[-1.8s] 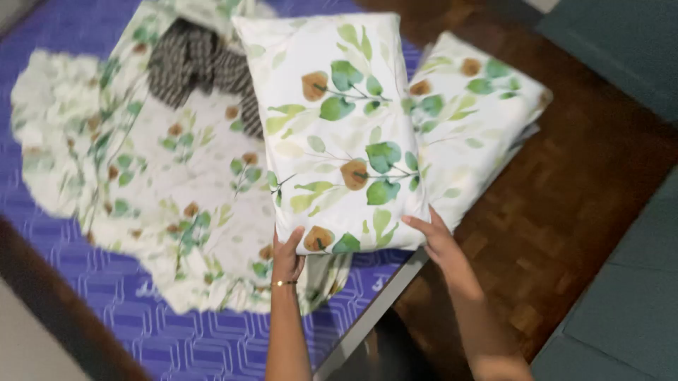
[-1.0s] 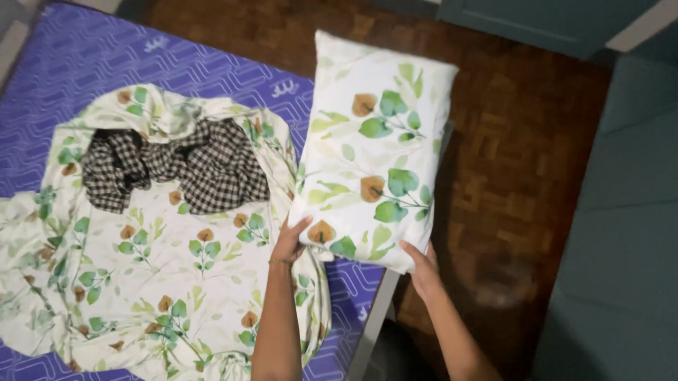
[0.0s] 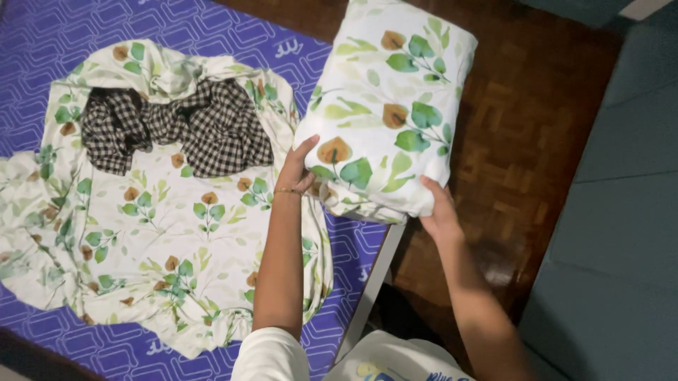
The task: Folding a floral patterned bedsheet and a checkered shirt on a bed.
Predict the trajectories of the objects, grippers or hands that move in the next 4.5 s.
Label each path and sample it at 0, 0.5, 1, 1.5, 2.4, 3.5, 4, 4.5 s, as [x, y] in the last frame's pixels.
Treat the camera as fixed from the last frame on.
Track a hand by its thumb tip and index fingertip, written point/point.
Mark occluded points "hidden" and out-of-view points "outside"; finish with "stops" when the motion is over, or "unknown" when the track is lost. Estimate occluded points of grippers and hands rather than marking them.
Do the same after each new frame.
white leaf-print pillow: [390, 106] [380, 91] [384, 109] [374, 110] outside stops
left hand: [315, 138]/[314, 131] [297, 167]/[304, 160] [304, 167]/[299, 167] [296, 161]/[281, 170] [265, 270]/[265, 248] [159, 335]/[139, 311] [128, 320]/[104, 306] [51, 346]/[30, 327]
right hand: [421, 176]/[429, 168] [407, 190]/[425, 174] [400, 196]/[417, 185] [385, 201]/[407, 184] [328, 283]/[324, 277] [189, 315]/[173, 290] [143, 314]/[119, 288] [83, 333]/[52, 312]

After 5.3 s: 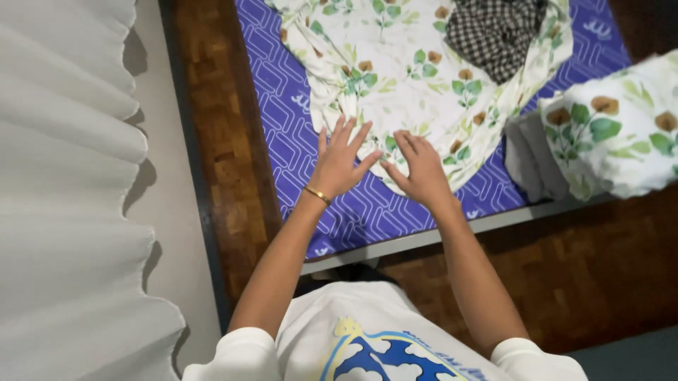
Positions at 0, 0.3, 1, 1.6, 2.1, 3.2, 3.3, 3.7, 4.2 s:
left hand: [381, 155]/[371, 123] [377, 144]/[369, 113] [364, 121]/[365, 97] [345, 92]/[347, 72] [337, 68]/[342, 50] [346, 33]/[363, 24] [353, 27]/[372, 22] [365, 13]/[380, 7] [363, 28]/[382, 18]
right hand: [384, 167]/[393, 133] [376, 162]/[385, 128] [365, 136]/[378, 110] [345, 100]/[354, 75] [338, 73]/[351, 52] [342, 46]/[363, 33] [345, 38]/[366, 29] [357, 18]/[373, 14] [367, 25]/[379, 25]

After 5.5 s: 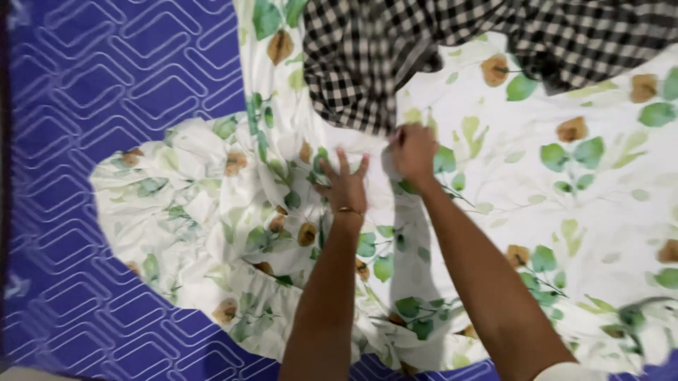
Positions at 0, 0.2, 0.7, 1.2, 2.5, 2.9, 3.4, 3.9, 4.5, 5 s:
black and white checkered shirt: [445, 26] [446, 36] [432, 24] [505, 84] [585, 216] outside [472, 269] [465, 274] [452, 249] [472, 263]
left hand: [360, 195]/[364, 159] [361, 162]/[343, 146] [379, 184]/[351, 169] [418, 260]/[421, 250] outside unknown
right hand: [392, 142]/[398, 134] [394, 196]/[400, 182] [367, 270]/[370, 256] [444, 243]/[443, 229] [496, 263]/[499, 223] [553, 322]/[609, 280] [468, 208]/[468, 192] [468, 231]/[473, 209] [545, 239]/[517, 221] [667, 291]/[649, 290]

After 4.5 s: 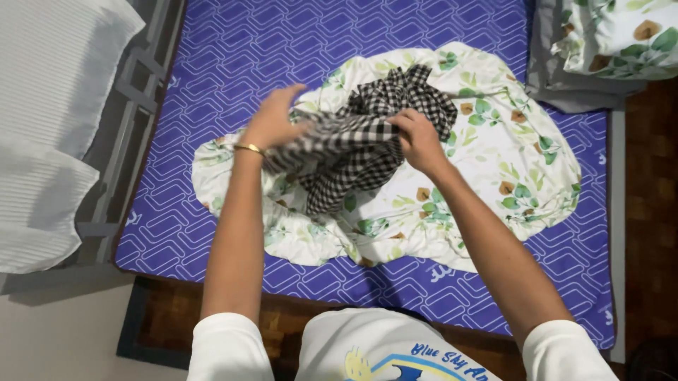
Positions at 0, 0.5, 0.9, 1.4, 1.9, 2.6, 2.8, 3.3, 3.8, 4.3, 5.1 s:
black and white checkered shirt: [366, 143] [373, 145] [369, 131] [361, 124] [380, 155] [373, 131] [366, 121] [357, 154] [360, 131] [351, 130] [346, 123]
left hand: [313, 127]/[305, 88] [373, 124]/[372, 126] [357, 90]/[356, 95] [307, 66]/[310, 65] [391, 116]/[385, 87] [311, 48]/[314, 43] [275, 56]/[273, 49] [378, 107]/[375, 86] [358, 33]/[358, 22] [299, 88]/[291, 24] [322, 26]/[334, 30]
right hand: [401, 132]/[386, 123] [420, 116]/[399, 103] [384, 157]/[387, 151] [413, 141]/[412, 129] [408, 107]/[401, 92] [441, 130]/[438, 116] [465, 104]/[462, 88] [389, 106]/[382, 89] [389, 142]/[392, 131] [415, 102]/[410, 94] [385, 125]/[391, 122]

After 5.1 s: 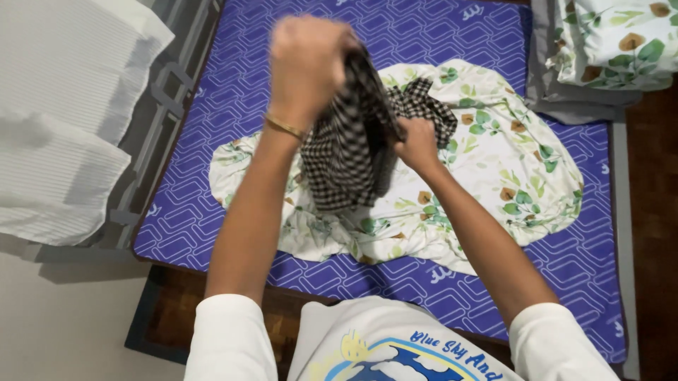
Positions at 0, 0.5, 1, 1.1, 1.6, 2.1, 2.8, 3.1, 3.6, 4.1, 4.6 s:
black and white checkered shirt: [358, 132] [344, 116] [357, 142] [357, 141] [326, 111] [351, 140] [348, 130] [338, 132] [340, 149] [337, 117] [351, 126]
left hand: [340, 42]/[350, 46] [239, 62]/[236, 75] [367, 101]/[375, 85] [357, 101]/[371, 86] [219, 32]/[226, 4] [356, 118]/[340, 85] [314, 60]/[339, 34] [304, 87]/[313, 82] [374, 112]/[391, 73] [346, 145]/[334, 144] [327, 63]/[328, 68]
right hand: [395, 138]/[401, 135] [472, 119]/[468, 119] [398, 107]/[386, 91] [386, 121]/[387, 104] [448, 116]/[444, 109] [416, 89]/[409, 85] [410, 145]/[408, 140] [433, 107]/[427, 98] [380, 116]/[386, 120] [409, 50]/[406, 70] [376, 115]/[412, 80]

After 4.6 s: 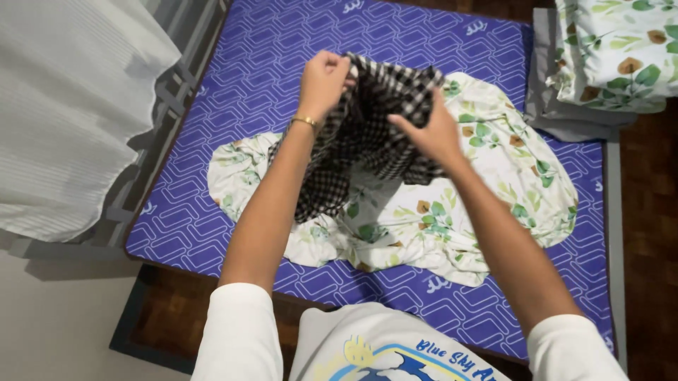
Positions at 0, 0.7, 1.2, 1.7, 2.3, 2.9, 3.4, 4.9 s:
black and white checkered shirt: [366, 127] [365, 142] [369, 142] [362, 138] [400, 152] [363, 167] [368, 147] [381, 166]
left hand: [346, 63]/[346, 68] [385, 119]/[371, 109] [349, 19]/[352, 28] [389, 11]/[384, 19] unknown
right hand: [391, 118]/[428, 85] [383, 107]/[394, 112] [412, 168]/[416, 143] [381, 191]/[381, 185] [353, 143]/[377, 138] [400, 165]/[406, 167] [486, 128]/[485, 128] [413, 211]/[404, 198]

